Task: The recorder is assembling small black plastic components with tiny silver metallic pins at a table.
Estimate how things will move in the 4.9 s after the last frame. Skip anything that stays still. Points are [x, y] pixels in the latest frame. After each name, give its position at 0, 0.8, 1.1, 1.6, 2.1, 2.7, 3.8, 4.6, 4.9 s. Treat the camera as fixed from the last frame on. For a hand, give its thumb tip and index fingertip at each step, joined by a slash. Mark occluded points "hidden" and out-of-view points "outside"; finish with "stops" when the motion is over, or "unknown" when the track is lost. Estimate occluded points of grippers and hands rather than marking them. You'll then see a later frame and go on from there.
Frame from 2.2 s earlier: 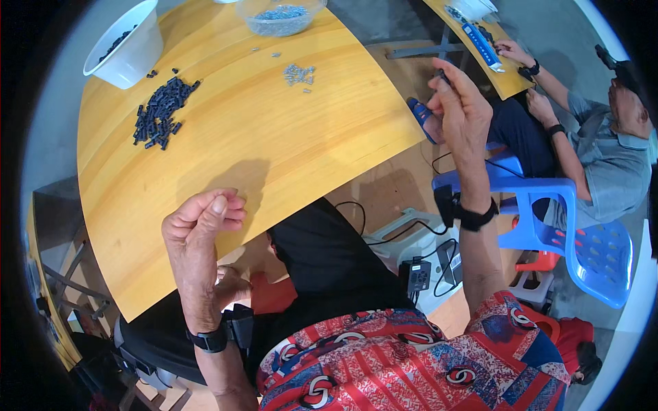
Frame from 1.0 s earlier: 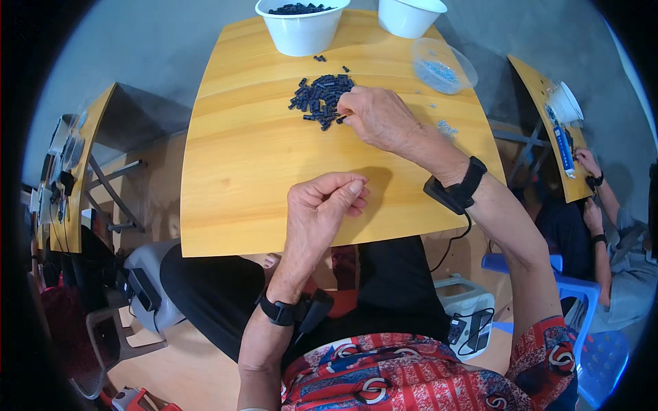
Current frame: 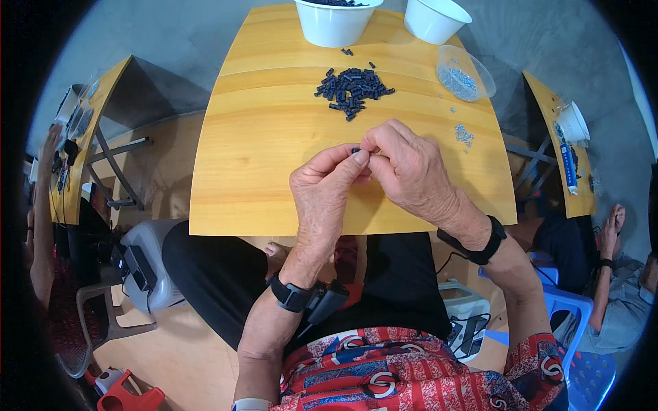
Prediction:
black plastic sleeve: [356, 151] [360, 156] [362, 156] [367, 162] [368, 171] [374, 174] [394, 183] [398, 191] [398, 193]
left hand: [356, 157]/[358, 148] [362, 164]/[365, 156] [363, 164]/[366, 156] [369, 171]/[371, 161] [367, 177]/[371, 172] [372, 183]/[373, 174] [390, 194]/[392, 184] [396, 199]/[397, 190] [395, 200]/[393, 194]
right hand: [373, 160]/[377, 152] [385, 112]/[370, 106] [391, 113]/[383, 105] [387, 127]/[391, 128] [424, 136]/[423, 125] [463, 155]/[465, 151] [413, 184]/[402, 182] [406, 189]/[403, 167] [408, 186]/[398, 165]

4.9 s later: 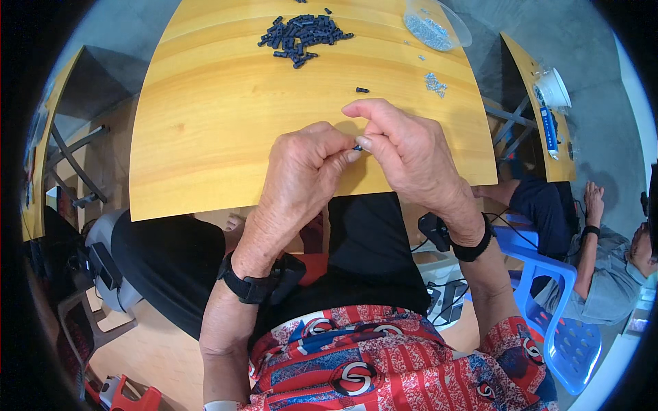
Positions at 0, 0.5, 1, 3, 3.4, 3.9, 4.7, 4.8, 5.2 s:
black plastic sleeve: [357, 148] [353, 142] [349, 137] [347, 130] [345, 128] [344, 127] stops
black plastic plug: [362, 89] [362, 89] [362, 89] [359, 112] [351, 117] [347, 118] [346, 120] stops
tiny silver pin: [359, 142] [355, 139] [351, 136] [348, 128] hidden hidden hidden hidden hidden
left hand: [353, 156]/[350, 149] [349, 157]/[347, 156] [346, 143]/[349, 145] [341, 138]/[349, 136] stops
right hand: [368, 138]/[354, 113] [358, 144]/[346, 130] [365, 136]/[362, 128] [361, 108]/[350, 108] [357, 114]/[345, 110] [353, 115]/[343, 111] [349, 121]/[342, 116] stops

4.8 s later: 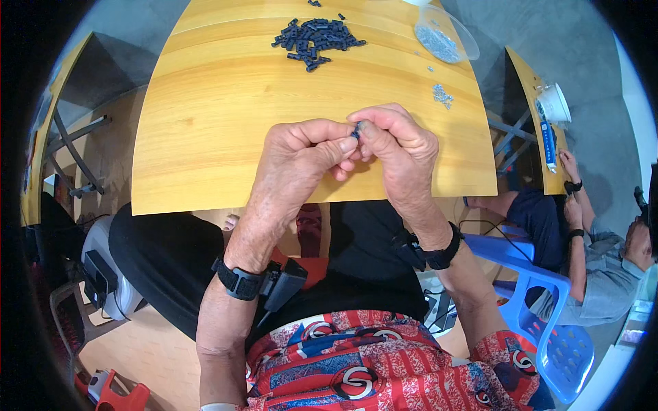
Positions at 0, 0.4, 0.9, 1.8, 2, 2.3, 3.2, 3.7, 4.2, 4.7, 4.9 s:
left hand: [354, 142]/[362, 141] [353, 140]/[361, 139] [355, 138]/[360, 137] [355, 143]/[363, 140] [350, 142]/[360, 138] [355, 144]/[362, 142] [356, 142]/[363, 145] [347, 142]/[356, 153] [343, 152]/[355, 158] [349, 144]/[355, 151] [352, 147]/[357, 148]
right hand: [362, 128]/[356, 123] [363, 130]/[356, 124] [366, 146]/[370, 111] [364, 151]/[368, 131] [364, 149]/[370, 127] [365, 149]/[371, 130] [368, 150]/[380, 148] [359, 162]/[379, 161] [347, 176]/[367, 162] [355, 163]/[373, 159] [365, 155]/[372, 140]

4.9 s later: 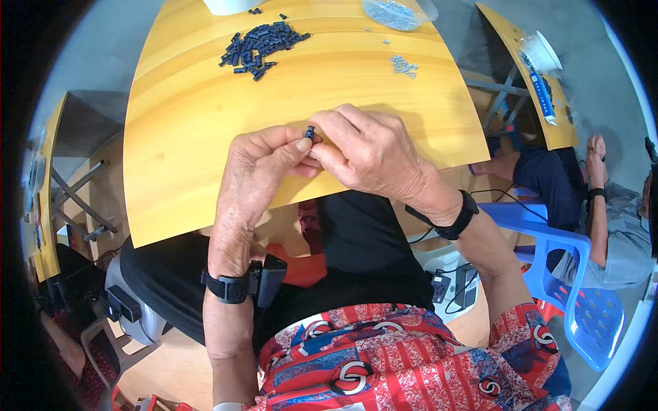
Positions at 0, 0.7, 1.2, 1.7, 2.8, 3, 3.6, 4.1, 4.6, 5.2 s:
black plastic sleeve: [308, 136] [479, 113] hidden hidden hidden hidden hidden hidden hidden hidden
black plastic plug: [311, 129] [486, 107] hidden hidden hidden hidden hidden hidden hidden hidden
black plastic sleeve: hidden hidden hidden hidden hidden hidden hidden [273, 64] [296, 99] [299, 123]
left hand: [307, 143]/[316, 142] [302, 138]/[310, 142] [302, 136]/[308, 137] [317, 141]/[323, 142] [318, 141]/[327, 146] [318, 141]/[327, 147] [319, 144]/[328, 146] [320, 142]/[329, 142] [289, 118]/[289, 103] [297, 131]/[301, 120]
right hand: [323, 147]/[322, 131] [474, 125]/[481, 107] [473, 136]/[479, 128] [472, 89]/[463, 76] [279, 75]/[272, 75] [281, 76]/[275, 75] [293, 42]/[285, 37] [280, 64]/[286, 58] [303, 106]/[306, 104] [331, 135]/[324, 125]

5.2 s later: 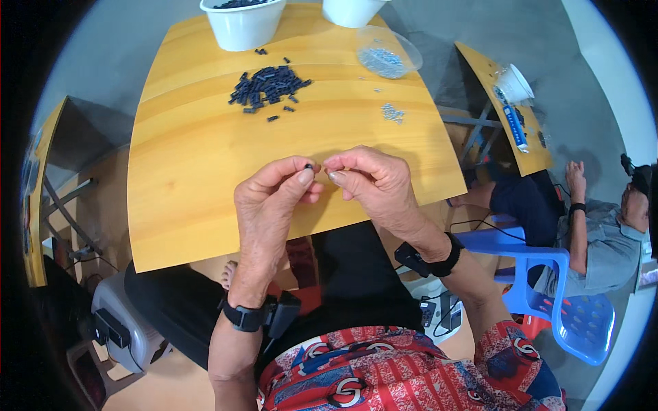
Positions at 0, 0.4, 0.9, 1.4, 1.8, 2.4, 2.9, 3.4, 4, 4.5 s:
black plastic sleeve: [308, 166] [326, 178] [331, 181] [332, 180] [333, 181] [334, 180] [331, 177] [331, 174] stops
tiny silver pin: hidden hidden hidden hidden hidden hidden [341, 153] [334, 169] [338, 159] [337, 154]
left hand: [306, 173]/[310, 164] [321, 185]/[326, 175] [326, 188]/[330, 182] [327, 188]/[332, 180] [328, 188]/[332, 180] [329, 187]/[334, 181] [326, 185]/[331, 179] [326, 182]/[332, 175] stops
right hand: [334, 178]/[329, 168] [409, 117]/[408, 113] [395, 118]/[392, 115] [391, 119]/[389, 114] [377, 124]/[381, 120] [373, 122]/[374, 120] [348, 154]/[347, 155] [340, 167]/[336, 166] [341, 156]/[332, 162] [342, 153]/[336, 154]

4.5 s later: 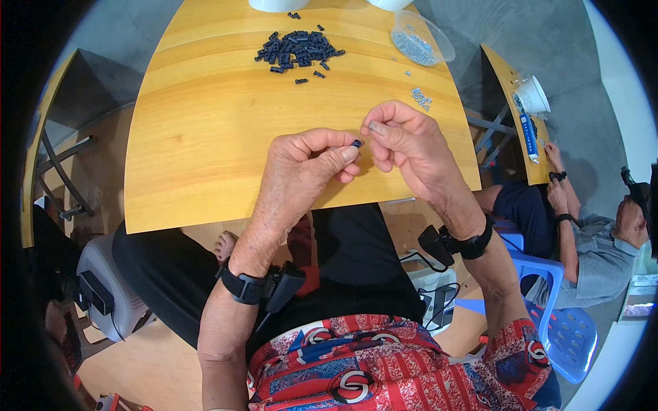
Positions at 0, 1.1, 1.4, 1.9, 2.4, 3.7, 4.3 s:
black plastic sleeve: [356, 144] [355, 144] [353, 147] [357, 144] [357, 145] [357, 157] [343, 145]
tiny silver pin: [368, 126] [357, 139] [358, 141] [360, 142] [359, 145] [360, 155] [344, 142]
left hand: [351, 151]/[356, 146] [350, 150]/[357, 146] [352, 151]/[358, 149] [351, 148]/[357, 148] [351, 149]/[358, 148] [353, 160]/[359, 161] [337, 152]/[346, 150]
right hand: [374, 126]/[366, 127] [364, 137]/[359, 134] [360, 146]/[362, 141] [367, 145]/[365, 137] [375, 149]/[367, 140] [368, 152]/[362, 153] [351, 129]/[349, 126]

